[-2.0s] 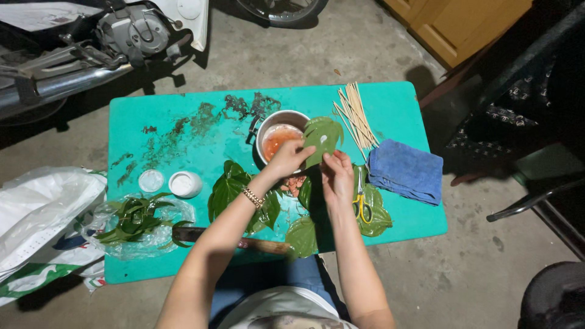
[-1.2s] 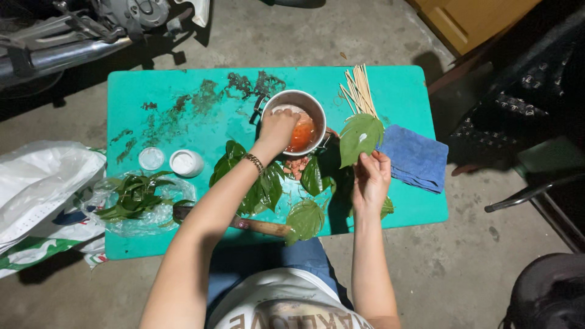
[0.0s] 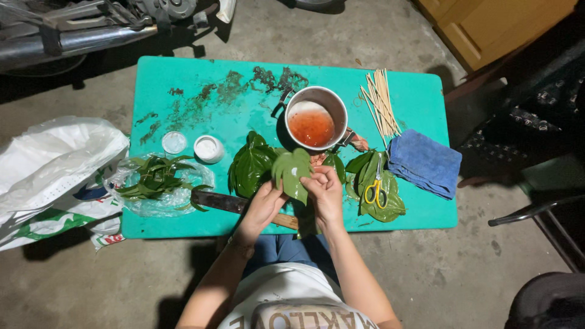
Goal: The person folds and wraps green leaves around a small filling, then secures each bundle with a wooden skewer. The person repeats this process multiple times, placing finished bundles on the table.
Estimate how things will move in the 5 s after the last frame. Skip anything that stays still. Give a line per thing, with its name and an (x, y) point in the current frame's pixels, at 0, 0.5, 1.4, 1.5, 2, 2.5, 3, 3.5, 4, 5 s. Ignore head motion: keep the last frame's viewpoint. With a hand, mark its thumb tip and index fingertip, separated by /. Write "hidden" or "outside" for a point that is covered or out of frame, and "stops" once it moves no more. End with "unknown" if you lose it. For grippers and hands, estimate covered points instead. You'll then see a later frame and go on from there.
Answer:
green betel leaf with white paste dab: (292, 172) (286, 168) (291, 166) (293, 165) (289, 163) (292, 159) (284, 158) (293, 166) stops
left hand: (282, 182)/(292, 173) (283, 180)/(284, 179) (287, 170)/(292, 172) (286, 170)/(291, 170) (284, 169)/(288, 170) (289, 171)/(292, 173) (282, 172)/(286, 168) (288, 180)/(291, 175) stops
right hand: (304, 180)/(313, 169) (298, 186)/(308, 175) (302, 179)/(310, 174) (300, 179)/(307, 174) (297, 183)/(301, 173) (297, 176)/(302, 169) (287, 189)/(287, 170) (299, 199)/(288, 190) (294, 191)/(297, 188) (296, 181)/(301, 174)

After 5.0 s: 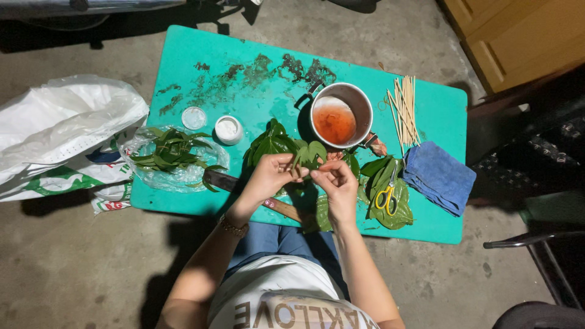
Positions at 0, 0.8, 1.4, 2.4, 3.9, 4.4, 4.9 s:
green betel leaf with white paste dab: (310, 157) (314, 160) (296, 172) (306, 167) (299, 176) (295, 175) (299, 178)
left hand: (306, 171)/(307, 169) (310, 177)/(299, 157) (291, 192)/(294, 183) (303, 178)/(296, 167) (304, 186)/(303, 177) (299, 180)/(300, 173) (299, 186)/(300, 178)
right hand: (314, 174)/(320, 167) (320, 167)/(326, 165) (301, 186)/(305, 183) (314, 180)/(315, 175) (313, 180)/(313, 170) (306, 177)/(310, 172) (308, 179)/(307, 174)

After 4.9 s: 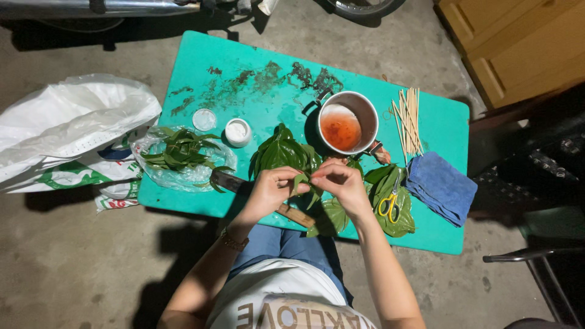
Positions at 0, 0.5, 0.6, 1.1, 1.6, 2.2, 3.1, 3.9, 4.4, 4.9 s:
green betel leaf with white paste dab: (305, 182) (304, 182) (304, 181) (299, 177) (300, 170) (296, 171) (294, 174) (295, 181) stops
left hand: (306, 189)/(307, 182) (305, 189)/(305, 182) (305, 186)/(303, 180) (300, 183)/(301, 177) (299, 178)/(298, 166) (297, 177)/(294, 160) (292, 174)/(280, 144) (292, 174)/(279, 148) (293, 178)/(280, 150) (295, 189)/(288, 159)
right hand: (314, 183)/(314, 178) (314, 183)/(314, 180) (312, 180)/(314, 178) (312, 179)/(312, 177) (311, 174)/(312, 172) (303, 178)/(307, 175) (299, 184)/(299, 174) (303, 175)/(302, 171) (301, 175)/(303, 176) (301, 176)/(301, 177)

